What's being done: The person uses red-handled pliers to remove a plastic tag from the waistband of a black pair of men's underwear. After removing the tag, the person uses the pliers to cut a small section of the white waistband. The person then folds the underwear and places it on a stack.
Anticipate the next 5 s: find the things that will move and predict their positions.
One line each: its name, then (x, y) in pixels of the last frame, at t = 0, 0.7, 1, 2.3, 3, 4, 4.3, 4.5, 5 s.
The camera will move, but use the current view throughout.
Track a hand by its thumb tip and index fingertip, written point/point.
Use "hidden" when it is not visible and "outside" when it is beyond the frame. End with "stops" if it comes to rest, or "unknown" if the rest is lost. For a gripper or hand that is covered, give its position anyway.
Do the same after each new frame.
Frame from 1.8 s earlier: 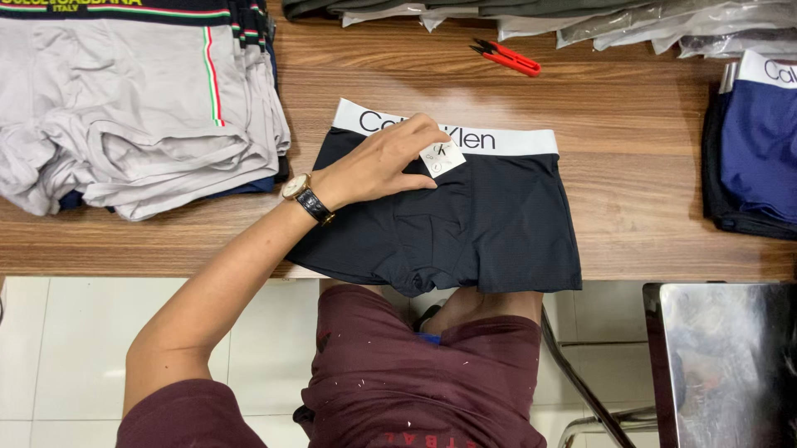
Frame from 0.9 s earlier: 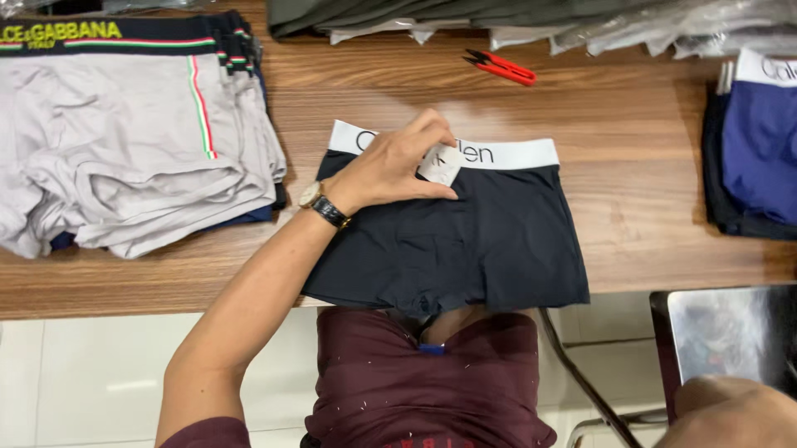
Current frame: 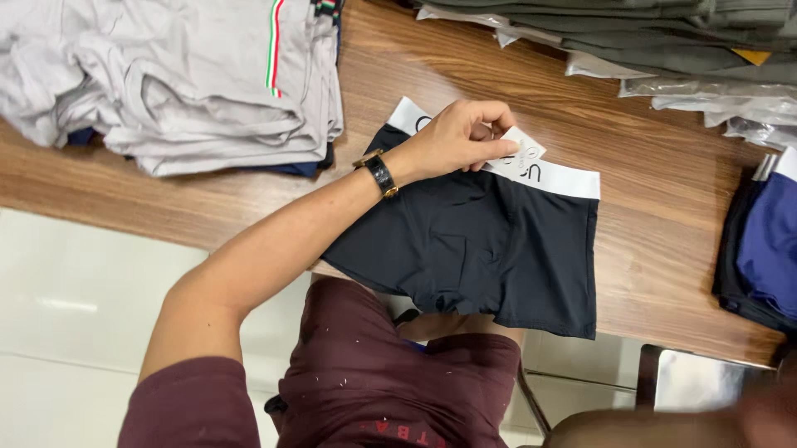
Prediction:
red-handled thread snips: (611, 146) (689, 276) (751, 380) (601, 148) (552, 170) stops
white CK tag: (518, 151) (500, 140) (502, 144) (515, 162) (515, 165) stops
left hand: (513, 148)/(502, 145) (496, 139)/(500, 122) (500, 147)/(506, 133) (527, 153)/(524, 155) (526, 156)/(530, 154) (529, 158)/(534, 157) stops
right hand: (778, 193)/(736, 202) (649, 239)/(654, 264) (637, 211)/(661, 251) (554, 151)/(584, 174) (560, 170)/(535, 187) (558, 170)/(538, 194) stops

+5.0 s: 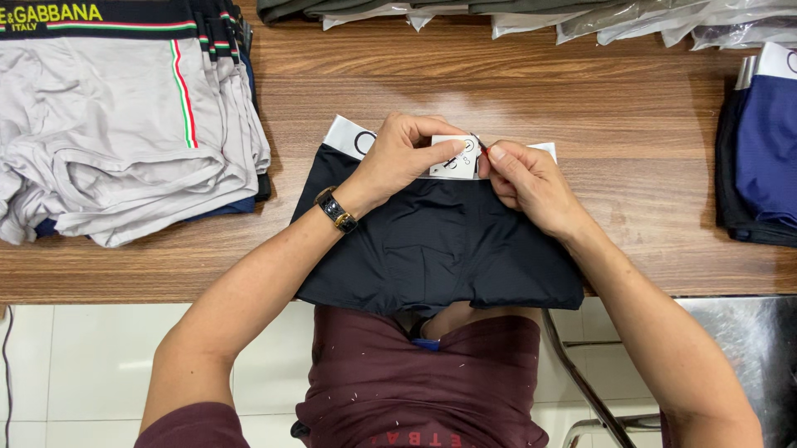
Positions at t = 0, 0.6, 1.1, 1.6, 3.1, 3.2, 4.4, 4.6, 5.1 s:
red-handled thread snips: (486, 152) (488, 150) (495, 169) (487, 170) (481, 165) (481, 165) (481, 163) (481, 163) (496, 164)
left hand: (461, 145)/(470, 142) (461, 146)/(468, 145) (444, 151)/(441, 130) (449, 166)/(465, 126) (450, 165)/(465, 122) (450, 165)/(464, 122) (451, 165)/(464, 121) (450, 165)/(463, 121) (444, 166)/(458, 115)

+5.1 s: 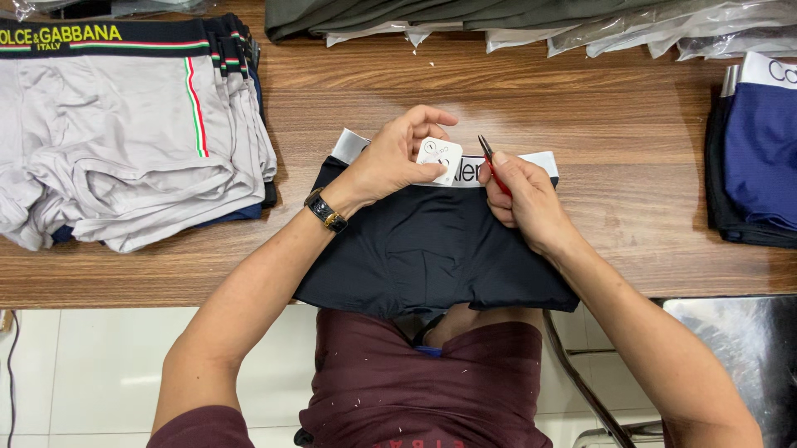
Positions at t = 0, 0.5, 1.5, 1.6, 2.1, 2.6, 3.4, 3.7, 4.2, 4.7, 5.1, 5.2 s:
red-handled thread snips: (494, 168) (528, 148) (496, 173) (497, 169) (484, 176) (483, 174) (501, 153) (514, 160) (510, 170) (515, 159) (502, 169) (499, 168)
white CK tag: (438, 162) (449, 150) (452, 178) (451, 178) (450, 183) (452, 180) (452, 181) (468, 187) (458, 195) (454, 169) (462, 172) (461, 172)
black boxer briefs with white waistband: (437, 230) (437, 230) (437, 230) (437, 230) (437, 230) (437, 230) (437, 230) (437, 230) (434, 234) (445, 232) (454, 227) (452, 227)
left hand: (443, 170)/(457, 121) (453, 158)/(457, 139) (458, 171)/(461, 161) (455, 168)/(461, 161) (455, 170)/(461, 166) (457, 169)/(465, 165) (457, 170)/(464, 164) (455, 188)/(444, 175) (446, 189)/(438, 186) (459, 159)/(466, 150) (467, 159)/(475, 151) (466, 159)/(475, 150)
right hand: (502, 154)/(485, 183) (535, 134)/(514, 161) (483, 174)/(474, 189) (504, 160)/(481, 185) (491, 172)/(480, 200) (493, 170)/(483, 200) (494, 164)/(492, 180) (476, 178)/(494, 180) (472, 186)/(494, 190) (498, 163)/(501, 182) (510, 161)/(497, 189) (507, 161)/(495, 190)

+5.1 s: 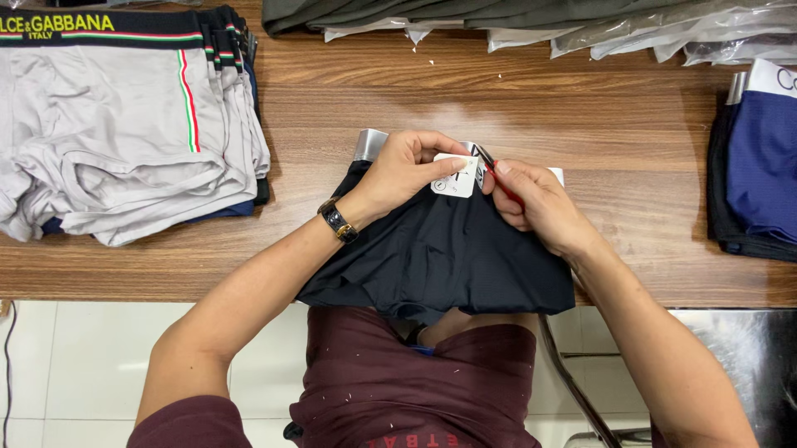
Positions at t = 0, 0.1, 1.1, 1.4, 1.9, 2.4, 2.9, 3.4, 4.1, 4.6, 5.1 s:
red-handled thread snips: (494, 172) (491, 170) (485, 168) (485, 168) (486, 167) (484, 168) (513, 160) (497, 164) (484, 174) stops
right hand: (503, 164)/(489, 193) (500, 164)/(487, 193) (492, 168)/(487, 196) (492, 168)/(487, 196) (491, 168)/(488, 197) (491, 169)/(488, 196) (513, 153)/(495, 173) (505, 162)/(493, 188) (495, 172)/(490, 199) stops

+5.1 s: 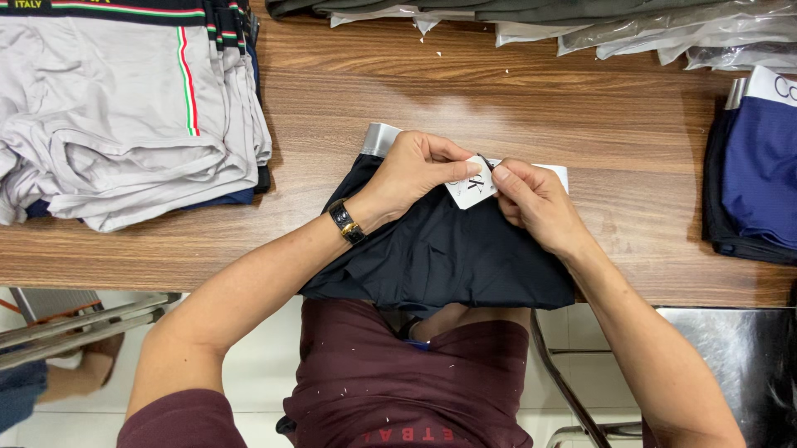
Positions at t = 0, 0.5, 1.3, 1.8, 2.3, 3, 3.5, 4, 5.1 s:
white CK tag: (471, 182) (470, 182) (471, 183) (470, 185) (468, 187) (466, 184) (466, 187) (463, 190) (462, 198)
left hand: (473, 168)/(479, 162) (472, 169)/(478, 164) (473, 169)/(479, 166) (473, 171)/(478, 167) (474, 172)/(478, 169) (474, 171)/(478, 170) (476, 175)/(478, 173) (475, 179)/(477, 176) (476, 188)/(478, 187)
right hand: (501, 170)/(500, 197) (502, 170)/(502, 198) (501, 172)/(501, 198) (501, 172)/(502, 199) (501, 173)/(505, 202) (501, 172)/(504, 201) (499, 174)/(502, 203) (499, 177)/(506, 207) (495, 186)/(506, 212)

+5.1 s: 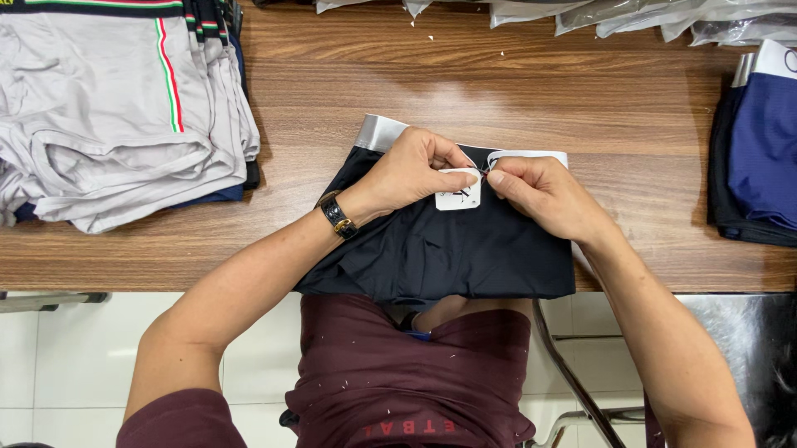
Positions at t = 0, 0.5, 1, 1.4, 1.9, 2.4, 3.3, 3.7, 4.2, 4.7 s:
red-handled thread snips: (488, 174) (491, 176) (490, 177) (523, 160) (546, 149) (532, 150) (500, 161) (499, 161) (495, 154) (499, 162)
white CK tag: (458, 189) (458, 191) (455, 192) (457, 190) (458, 166) (479, 155) (469, 160) stops
left hand: (472, 178)/(474, 176) (472, 184)/(474, 180) (470, 187)/(472, 182) (468, 186)/(474, 180) (462, 165)/(467, 152) (464, 155)/(472, 146) (466, 149)/(483, 142) stops
right hand: (492, 175)/(503, 202) (494, 179)/(502, 202) (494, 182)/(506, 202) (490, 180)/(512, 176) (500, 166)/(527, 167) (490, 166)/(519, 171) (515, 147)/(495, 180) stops

